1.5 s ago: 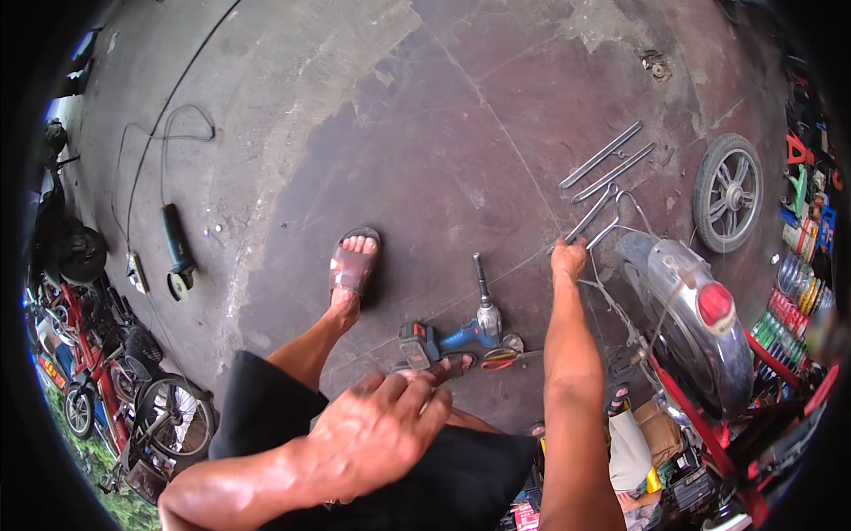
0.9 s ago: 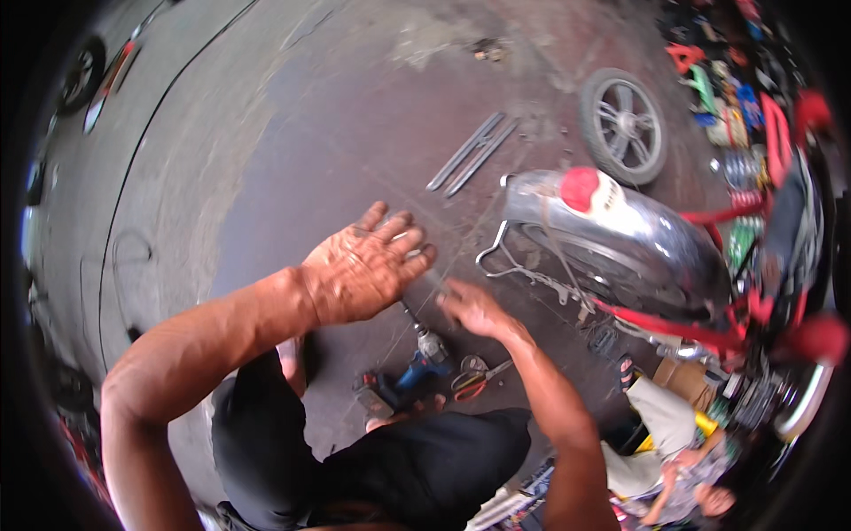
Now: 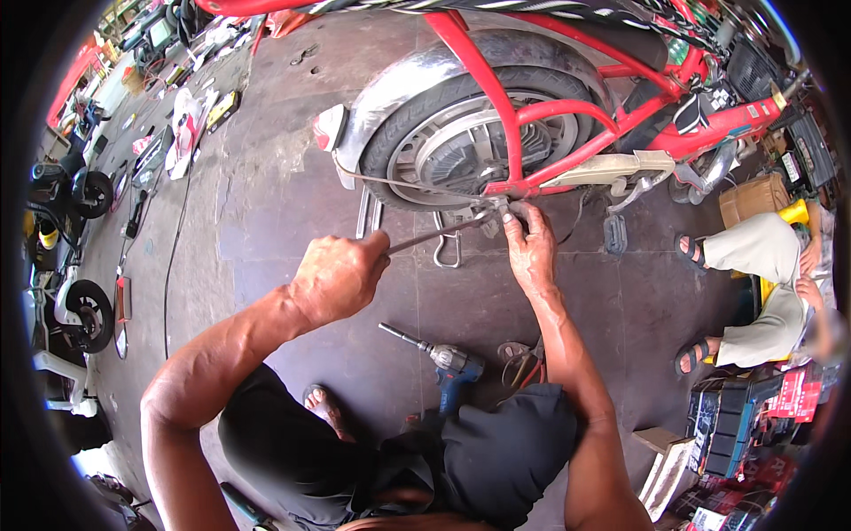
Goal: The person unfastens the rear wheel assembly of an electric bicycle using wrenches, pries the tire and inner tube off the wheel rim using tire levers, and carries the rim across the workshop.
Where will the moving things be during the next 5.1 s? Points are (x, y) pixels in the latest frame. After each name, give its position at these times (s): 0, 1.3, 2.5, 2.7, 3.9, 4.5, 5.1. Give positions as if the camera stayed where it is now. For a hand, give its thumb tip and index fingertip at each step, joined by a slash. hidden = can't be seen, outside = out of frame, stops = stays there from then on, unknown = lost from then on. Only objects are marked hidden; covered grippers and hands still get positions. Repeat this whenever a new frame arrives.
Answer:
long steel combination wrench: (436, 234) (458, 220) (441, 230) (440, 238) (460, 250) (479, 231) (484, 211)
left hand: (384, 260)/(376, 253) (423, 249)/(420, 245) (438, 252)/(423, 227) (427, 270)/(413, 240) (429, 280)/(422, 279) (450, 254)/(431, 256) (446, 232)/(435, 234)
right hand: (506, 217)/(514, 206) (483, 202)/(495, 190) (474, 199)/(500, 185) (474, 201)/(497, 190) (522, 200)/(522, 195) (518, 212)/(517, 207) (516, 211)/(516, 208)

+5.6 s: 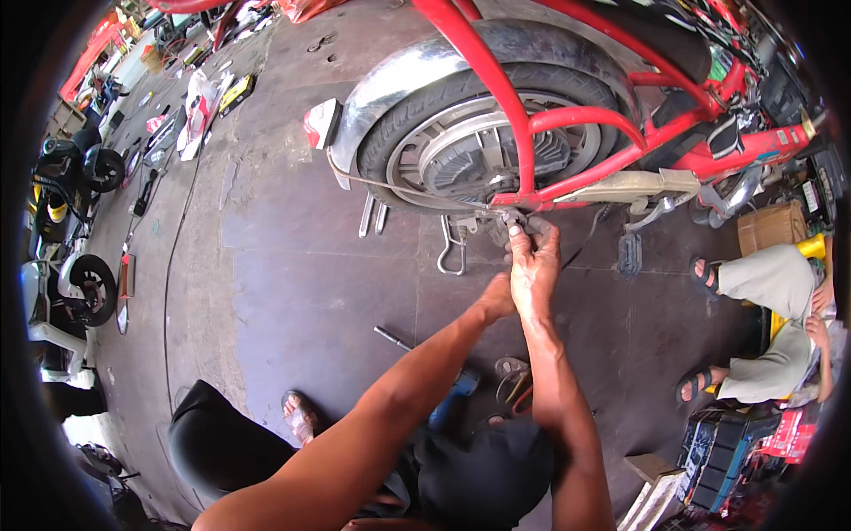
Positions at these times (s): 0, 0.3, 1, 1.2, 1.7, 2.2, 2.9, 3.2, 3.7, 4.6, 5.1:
long steel combination wrench: (484, 266) (483, 282) (481, 309) (447, 283) (522, 233) (477, 263) (478, 311) (464, 261) (473, 259) (466, 347) (412, 340)
left hand: (540, 288)/(538, 277) (544, 297)/(538, 279) (444, 339)/(443, 328) (399, 304)/(393, 296) (474, 260)/(464, 256) (463, 310)/(456, 310) (437, 346)/(438, 336) (413, 296)/(405, 288) (439, 299)/(436, 294) (452, 392)/(449, 388) (407, 380)/(409, 372)
right hand: (516, 229)/(528, 223) (514, 222)/(525, 212) (524, 234)/(522, 226) (530, 233)/(530, 224) (528, 236)/(527, 227) (535, 233)/(542, 226) (527, 229)/(521, 223) (527, 234)/(527, 226) (529, 234)/(541, 221) (511, 244)/(500, 265) (507, 247)/(493, 264)

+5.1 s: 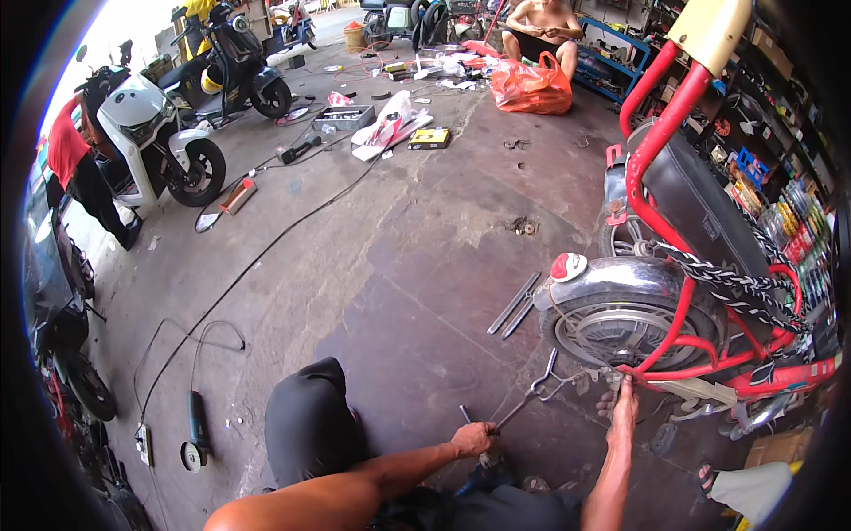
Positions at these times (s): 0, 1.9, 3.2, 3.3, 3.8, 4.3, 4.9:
long steel combination wrench: (515, 410) (409, 108) (428, 101) (428, 106) (440, 258) (445, 367) (445, 367)
left hand: (495, 436)/(494, 431) (446, 119)/(451, 121) (466, 121)/(468, 124) (467, 122)/(468, 126) (426, 276)/(423, 272) (434, 301)/(436, 291) unknown
right hand: (628, 375)/(611, 383) (616, 370)/(610, 370) (618, 366)/(620, 367) (615, 368)/(617, 370) (609, 358)/(609, 362) (678, 362)/(689, 367) unknown

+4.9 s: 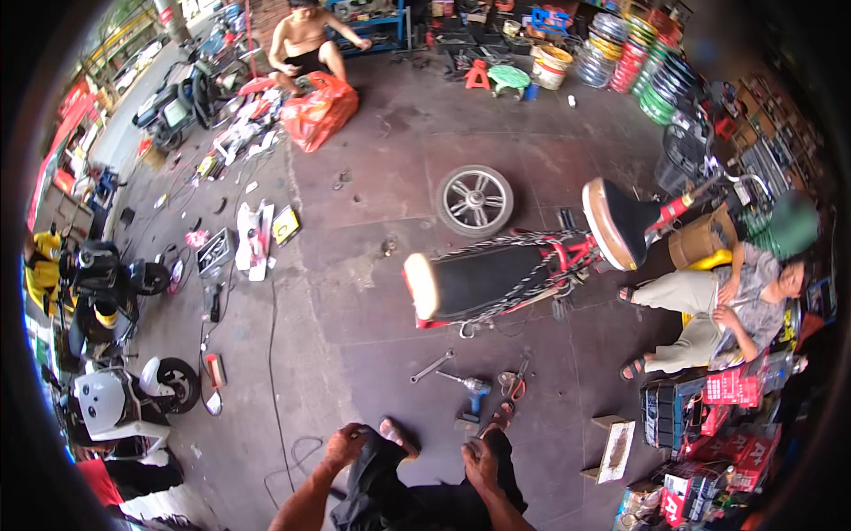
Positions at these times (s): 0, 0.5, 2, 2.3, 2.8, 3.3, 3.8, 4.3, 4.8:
left hand: (371, 432)/(366, 423) (272, 383)/(274, 381) (413, 80)/(415, 79) (441, 77)/(443, 77) (448, 50)/(449, 49) (405, 41)/(407, 46) (389, 7)/(389, 11) (347, 30)/(346, 33) (398, 12)/(397, 14)
right hand: (467, 440)/(474, 433) (358, 314)/(367, 307) (414, 140)/(414, 150) (412, 138)/(410, 146) (365, 110)/(360, 108) (348, 127)/(345, 135) (404, 38)/(403, 46) (415, 39)/(414, 45) (396, 46)/(392, 53)

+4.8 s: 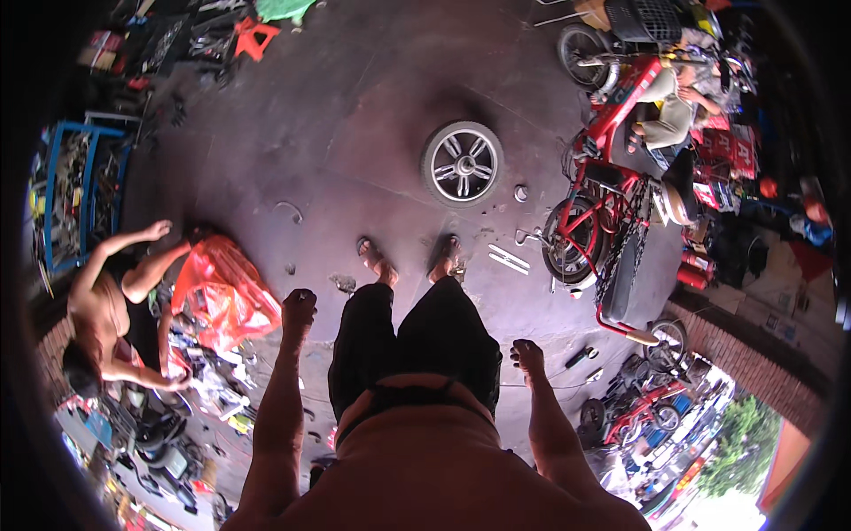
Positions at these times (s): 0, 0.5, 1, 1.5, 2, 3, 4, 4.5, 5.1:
stool with round green seat: (283, 8) (283, 8) (283, 8) (283, 8) (283, 8) outside (342, 150) stops
left hand: (313, 295)/(315, 296) (317, 256)/(318, 255) (255, 144)/(255, 153) (225, 21)/(224, 30) outside/(241, 1) outside (242, 10)/(256, 4) (323, 16)/(325, 18) (455, 148)/(440, 149)
right hand: (512, 343)/(511, 343) (497, 323)/(495, 324) (479, 49)/(477, 58) outside outside outside (183, 87)/(190, 88) (266, 112)/(282, 119) (414, 272)/(407, 270)

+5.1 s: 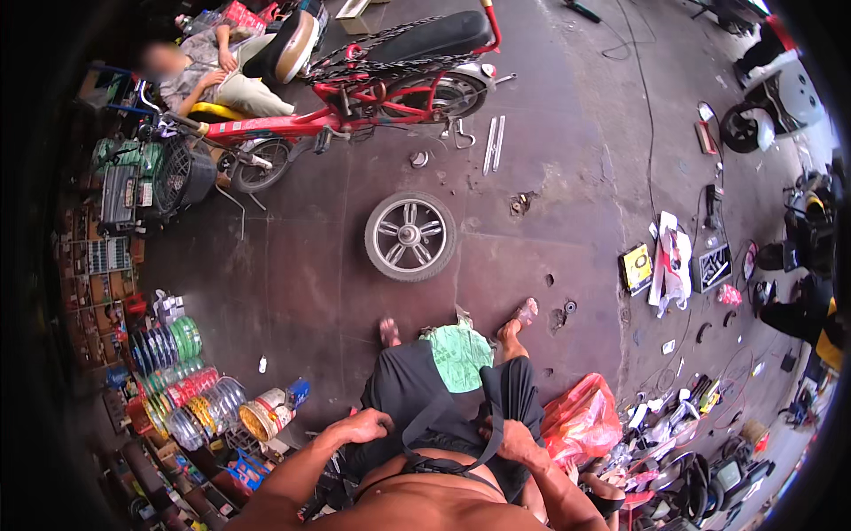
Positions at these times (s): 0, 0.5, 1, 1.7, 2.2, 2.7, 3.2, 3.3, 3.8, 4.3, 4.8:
pair of steel tire levers: (495, 145) (495, 145) (490, 146) (492, 150) (494, 148) (492, 151) (491, 193) (493, 211) (484, 240) stops
silver five-spoke wheel with tire: (410, 236) (410, 236) (418, 227) (422, 230) (425, 226) (427, 219) (427, 217) (429, 217) (426, 228) (440, 233) (462, 230)
left hand: (382, 438)/(389, 434) (355, 259)/(354, 257) (391, 243)/(385, 243) (394, 242)/(388, 240) (398, 235)/(390, 231) (399, 226)/(392, 222) (398, 212)/(391, 205) (399, 208)/(392, 196) (393, 219)/(392, 212) (453, 251)/(450, 250) (463, 254)/(463, 253)
right hand: (484, 439)/(490, 429) (460, 242)/(466, 242) (483, 166)/(498, 163) (490, 167)/(495, 171) (491, 162)/(496, 169) (491, 166)/(495, 172) (487, 218)/(487, 220) (486, 235)/(487, 238) (469, 241)/(485, 240) (465, 248)/(470, 246) (485, 253)/(485, 253)

